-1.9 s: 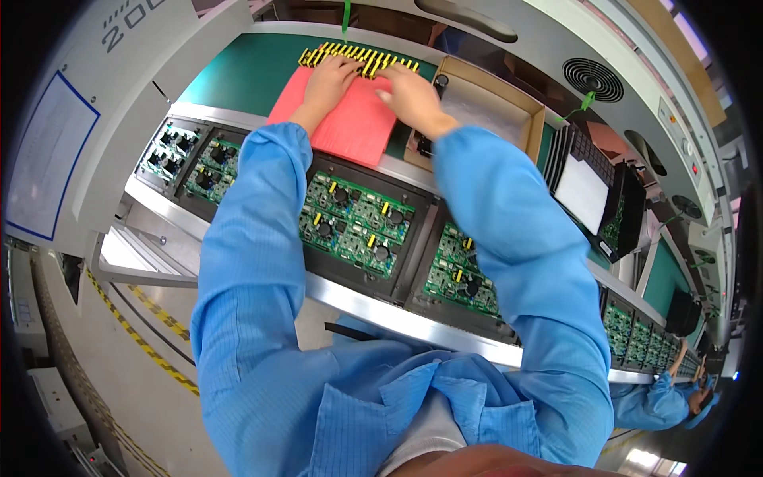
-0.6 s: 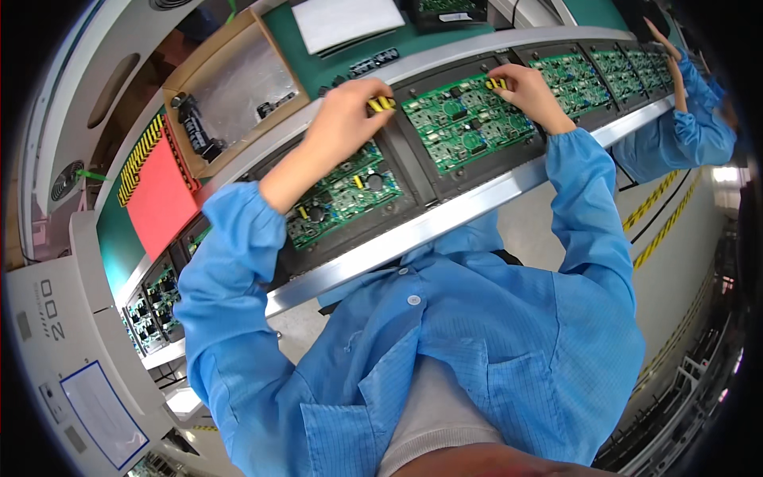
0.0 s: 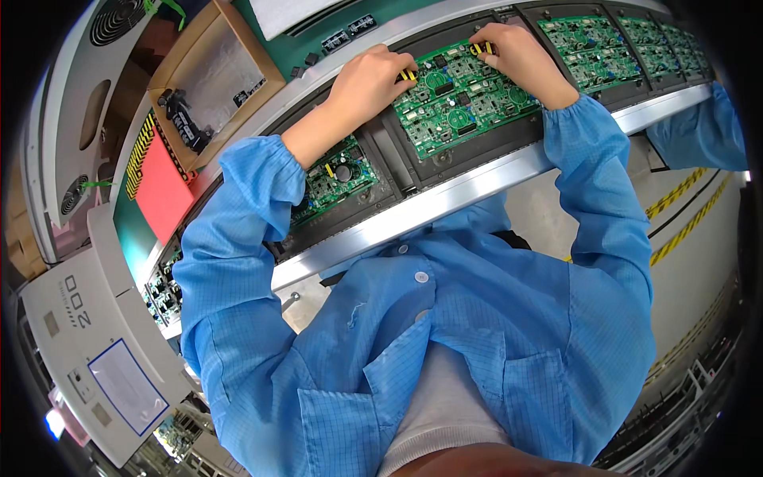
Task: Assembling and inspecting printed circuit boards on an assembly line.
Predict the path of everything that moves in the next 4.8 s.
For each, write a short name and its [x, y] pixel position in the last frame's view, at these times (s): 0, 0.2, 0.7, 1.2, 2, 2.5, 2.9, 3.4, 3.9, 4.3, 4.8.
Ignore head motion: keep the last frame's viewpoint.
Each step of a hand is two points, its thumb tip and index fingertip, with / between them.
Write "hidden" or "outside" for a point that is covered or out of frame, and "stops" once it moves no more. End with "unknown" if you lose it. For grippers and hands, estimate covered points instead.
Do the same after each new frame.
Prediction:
yellow and black transformer: [403, 76] [408, 85] [421, 108] [437, 112] [431, 116] stops
yellow and black transformer: [488, 48] [489, 49] [506, 89] [500, 88] [504, 87] [504, 84] [506, 87] [505, 89] stops
black cylindrical capacitor: hidden hidden hidden hidden hidden hidden hidden [209, 118] [256, 95] [355, 64] [421, 62]
black cylindrical capacitor: hidden hidden hidden hidden hidden hidden hidden hidden hidden [375, 60] [470, 73]
left hand: [411, 84]/[409, 70] [414, 83]/[415, 68] [421, 116]/[426, 104] [436, 123]/[441, 109] [416, 115]/[423, 106] [206, 121]/[211, 102] [213, 132]/[212, 123] [213, 123]/[213, 113] [253, 82]/[246, 68] [374, 66]/[368, 43] [461, 84]/[466, 65]
right hand: [483, 53]/[474, 36] [485, 53]/[477, 37] [514, 97]/[503, 78] [507, 92]/[498, 75] [515, 93]/[504, 76] [517, 90]/[506, 74] [519, 94]/[508, 77] [514, 92]/[505, 78] [515, 91]/[503, 76] [514, 93]/[501, 76] [462, 96]/[444, 65]

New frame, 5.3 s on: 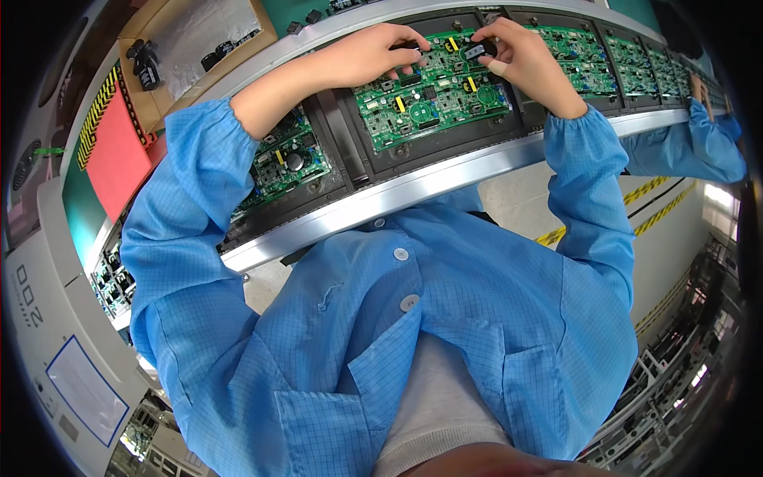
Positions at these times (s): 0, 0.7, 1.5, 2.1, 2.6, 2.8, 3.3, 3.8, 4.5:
black cylindrical capacitor: [409, 50] [404, 63] stops
black cylindrical capacitor: hidden hidden hidden [221, 41] [334, 95] [413, 107] [415, 106] [423, 111] hidden
black cylindrical capacitor: hidden hidden hidden [232, 44] [476, 37] [514, 85] [504, 94] [494, 95] [494, 101]
left hand: [424, 64]/[427, 49] [401, 74]/[421, 55] [234, 34]/[234, 13] [233, 49]/[229, 27] [352, 110]/[362, 84] [427, 121]/[434, 93] [411, 120]/[426, 99] [415, 114]/[428, 102] [485, 63]/[486, 47]
right hand: [484, 58]/[476, 39] [477, 57]/[471, 36] [324, 36]/[302, 9] [260, 37]/[244, 27] [472, 53]/[453, 22] [505, 88]/[496, 58] [508, 100]/[498, 78] [498, 100]/[490, 79] [490, 105]/[481, 81]

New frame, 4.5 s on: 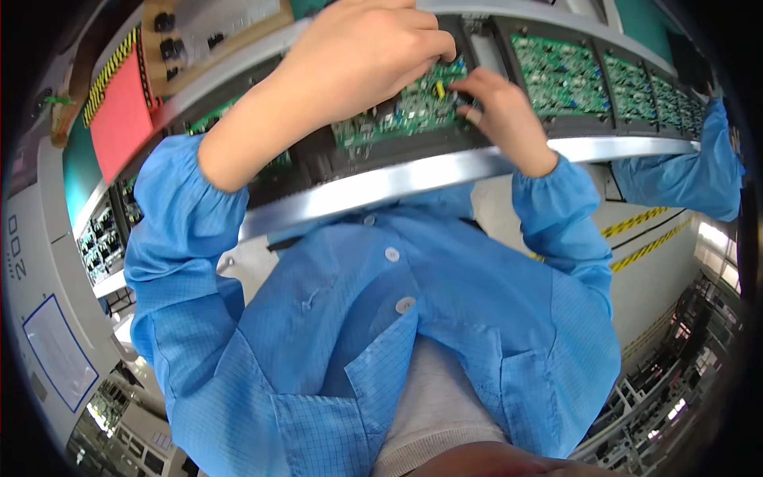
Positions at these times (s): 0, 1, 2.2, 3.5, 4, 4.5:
black cylindrical capacitor: [463, 105] [445, 105] stops
left hand: [440, 62]/[444, 45] outside outside [525, 81]/[536, 88] [528, 81]/[539, 85] [481, 4]/[512, 6]
right hand: [462, 111]/[454, 86] outside [590, 94]/[591, 85] [604, 101]/[609, 97] [606, 102]/[610, 98] [596, 94]/[599, 86]

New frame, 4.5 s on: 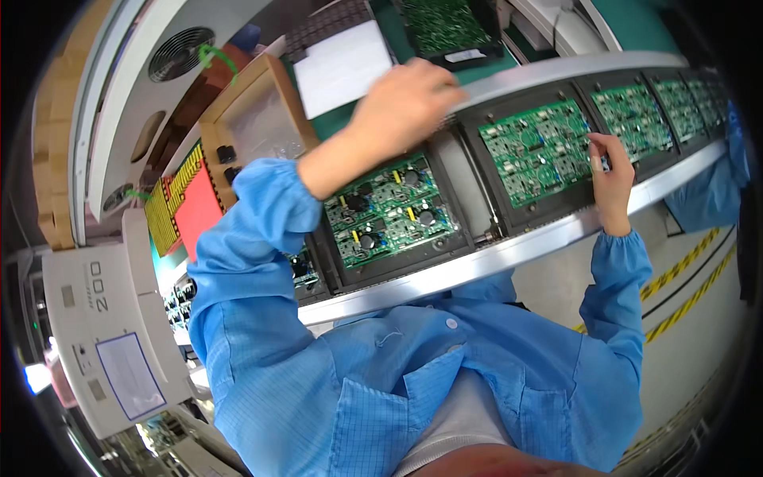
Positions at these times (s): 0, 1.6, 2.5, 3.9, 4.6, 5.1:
left hand: [436, 106]/[462, 96] [519, 111]/[527, 101] [544, 142]/[552, 135] [398, 113]/[403, 104] [202, 165]/[193, 158] [200, 166]/[191, 160]
right hand: [592, 145]/[592, 135] [579, 104]/[575, 93] [600, 139]/[595, 130] [618, 132]/[615, 122] [203, 161]/[194, 153] [200, 150]/[204, 142]

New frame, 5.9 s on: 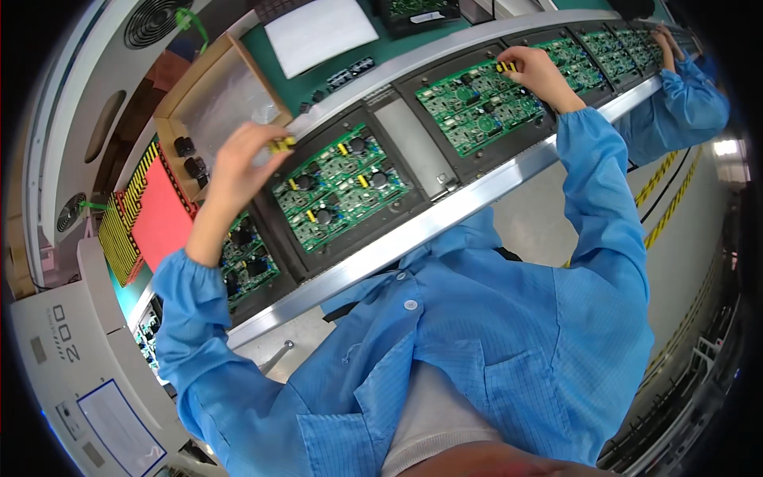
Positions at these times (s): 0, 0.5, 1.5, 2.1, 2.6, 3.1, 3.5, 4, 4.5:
yellow and black transformer: [287, 142] [438, 90] hidden [444, 90] stops
yellow and black transformer: [501, 67] [484, 71] stops
yellow and black transformer: [277, 147] [433, 87] [454, 92] [469, 119] [472, 122] [464, 121] stops
yellow and black transformer: [511, 67] [492, 70] [505, 98] stops
black cylindrical capacitor: hidden hidden hidden hidden hidden hidden [221, 164] [231, 140] [245, 112]
black cylindrical capacitor: [238, 144] [238, 144] [238, 144] [238, 144] [238, 144] [238, 144] [238, 144] [240, 125] [496, 77]
left hand: [281, 151]/[282, 131] [435, 98]/[437, 85] [453, 105]/[449, 94] [461, 129]/[467, 118] [464, 131]/[467, 120] [375, 112]/[389, 101] [217, 168]/[217, 164] [218, 160]/[218, 161] [246, 122]/[238, 100]
right hand: [505, 71]/[500, 57] [489, 75]/[482, 61] [511, 102]/[506, 87] [521, 103]/[517, 90] [545, 106]/[543, 100] [544, 101]/[541, 93] [253, 144]/[245, 135] [241, 135]/[236, 128] [496, 72]/[485, 66]

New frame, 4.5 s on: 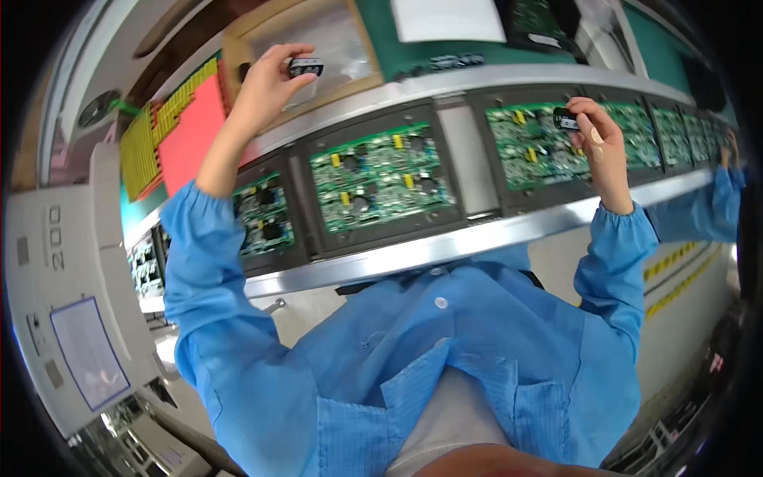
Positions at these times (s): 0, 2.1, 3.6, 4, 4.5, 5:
black cylindrical capacitor: [305, 67] [504, 141] stops
black cylindrical capacitor: [568, 119] [558, 134] stops
black cylindrical capacitor: hidden hidden [423, 181] [479, 199] [500, 178] [503, 181]
black cylindrical capacitor: hidden hidden [488, 158] [567, 183] [567, 170] [560, 171]
left hand: [308, 78]/[306, 53] [319, 52]/[311, 35] [428, 199]/[417, 149] [490, 217]/[495, 190] [510, 190]/[517, 169] [500, 187]/[520, 176]
right hand: [573, 118]/[564, 107] [600, 169]/[599, 162] [480, 170]/[484, 139] [563, 189]/[566, 170] [568, 180]/[566, 160] [562, 178]/[559, 160]

